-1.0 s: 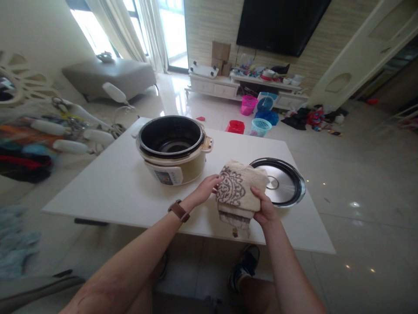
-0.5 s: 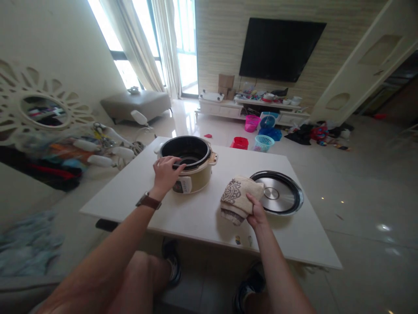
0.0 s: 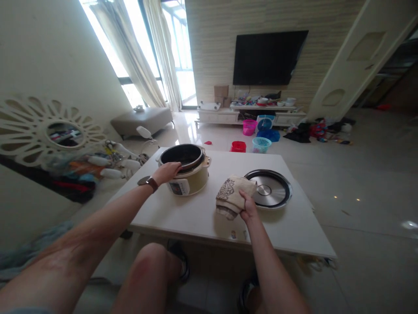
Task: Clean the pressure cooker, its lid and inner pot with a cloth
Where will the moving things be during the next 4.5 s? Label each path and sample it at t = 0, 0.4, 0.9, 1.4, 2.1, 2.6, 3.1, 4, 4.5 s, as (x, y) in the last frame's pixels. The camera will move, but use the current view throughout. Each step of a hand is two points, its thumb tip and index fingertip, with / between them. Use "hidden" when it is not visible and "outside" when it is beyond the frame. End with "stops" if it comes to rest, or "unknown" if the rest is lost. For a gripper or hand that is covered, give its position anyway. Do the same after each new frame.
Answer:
beige patterned cloth: (233, 196) (238, 196) (240, 194) (256, 189) (264, 188) (266, 189) (265, 189) (262, 189) (263, 186)
copper and black inner pot: (182, 160) (182, 159) (182, 152) (187, 164) (213, 213) (214, 209) stops
gold pressure cooker body: (185, 174) (185, 174) (185, 174) (185, 174) (185, 174) (185, 174) (185, 174) (186, 168) (187, 159)
left hand: (182, 168)/(180, 172) (183, 167)/(180, 172) (172, 145)/(169, 150) (181, 144)/(176, 152) (214, 202)/(207, 210) (214, 221)/(211, 228) (210, 232)/(212, 236) (178, 177)/(180, 169) (199, 185)/(195, 182)
right hand: (238, 191)/(239, 188) (242, 191)/(243, 188) (245, 190)/(246, 187) (262, 189)/(261, 184) (273, 188)/(272, 183) (274, 187)/(273, 183) (272, 187)/(271, 182) stops

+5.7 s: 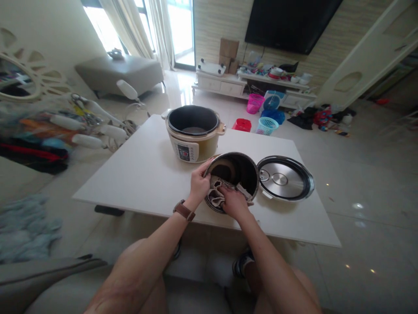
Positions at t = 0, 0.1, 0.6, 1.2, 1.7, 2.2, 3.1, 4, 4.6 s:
beige patterned cloth: (223, 192) (224, 191) (226, 192) (221, 192) (220, 192) (218, 193) (214, 191) (216, 193) (217, 193)
left hand: (210, 176)/(216, 159) (211, 176)/(218, 161) (213, 176)/(219, 162) (205, 173)/(211, 162) (209, 176)/(215, 166) (200, 173)/(207, 161) (201, 173)/(202, 168) (206, 177)/(212, 164) (200, 173)/(206, 161)
right hand: (224, 202)/(216, 189) (222, 202)/(215, 189) (227, 200)/(220, 191) (226, 203)/(217, 199) (220, 200)/(213, 191) (223, 204)/(214, 200) (216, 202)/(207, 195) unknown

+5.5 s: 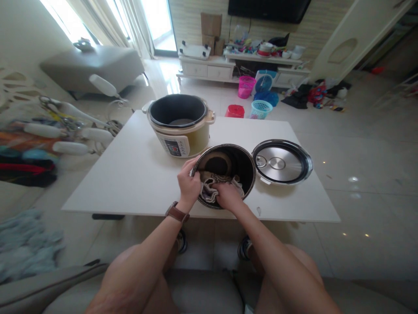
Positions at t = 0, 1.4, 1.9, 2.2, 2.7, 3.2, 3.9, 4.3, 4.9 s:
left hand: (197, 172)/(204, 159) (195, 171)/(199, 159) (193, 168)/(194, 164) (188, 168)/(194, 155) (192, 168)/(197, 159) (197, 171)/(200, 162) (195, 164)/(200, 156) (199, 171)/(201, 160) (192, 168)/(194, 160)

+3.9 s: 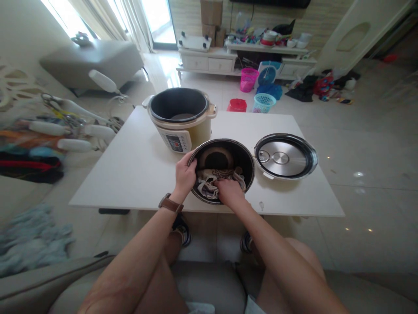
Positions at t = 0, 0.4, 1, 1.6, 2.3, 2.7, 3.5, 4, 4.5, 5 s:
left hand: (197, 159)/(201, 151) (200, 165)/(202, 155) (193, 163)/(195, 154) (198, 165)/(202, 156) (191, 163)/(192, 152) (193, 168)/(198, 155) (196, 166)/(198, 158) (194, 169)/(199, 154) (198, 171)/(201, 157) (200, 167)/(204, 155)

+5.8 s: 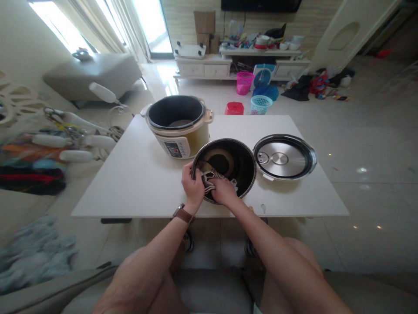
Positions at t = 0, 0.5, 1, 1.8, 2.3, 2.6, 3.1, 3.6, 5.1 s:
beige patterned cloth: (214, 180) (216, 183) (213, 180) (215, 184) (222, 180) (214, 179) (217, 183) (210, 178) (217, 168)
left hand: (197, 170)/(197, 165) (195, 167)/(199, 157) (196, 170)/(199, 162) (196, 166)/(198, 158) (202, 170)/(206, 160) (201, 168)/(204, 162) (195, 166)/(201, 154) stops
right hand: (214, 189)/(206, 184) (222, 189)/(216, 189) (213, 188)/(204, 182) (220, 192)/(213, 191) (220, 187)/(214, 185) (213, 186)/(205, 183) (221, 189)/(214, 188) (211, 187)/(203, 183) (218, 180)/(208, 172)

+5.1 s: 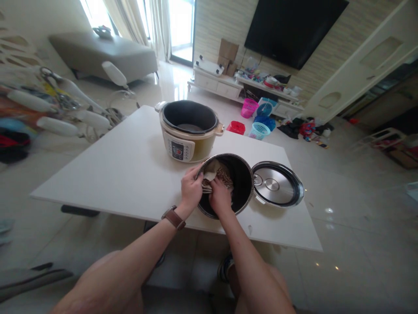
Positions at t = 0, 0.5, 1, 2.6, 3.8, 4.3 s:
beige patterned cloth: (216, 180) (212, 189) (236, 178) hidden (264, 217) (270, 190)
copper and black inner pot: (225, 185) (221, 183) (211, 181) (212, 196) (219, 189) (220, 193)
left hand: (202, 172)/(206, 164) (200, 171)/(203, 165) (196, 171)/(197, 167) unknown
right hand: (214, 192)/(205, 181) (217, 196)/(209, 191) (244, 179)/(241, 174) unknown

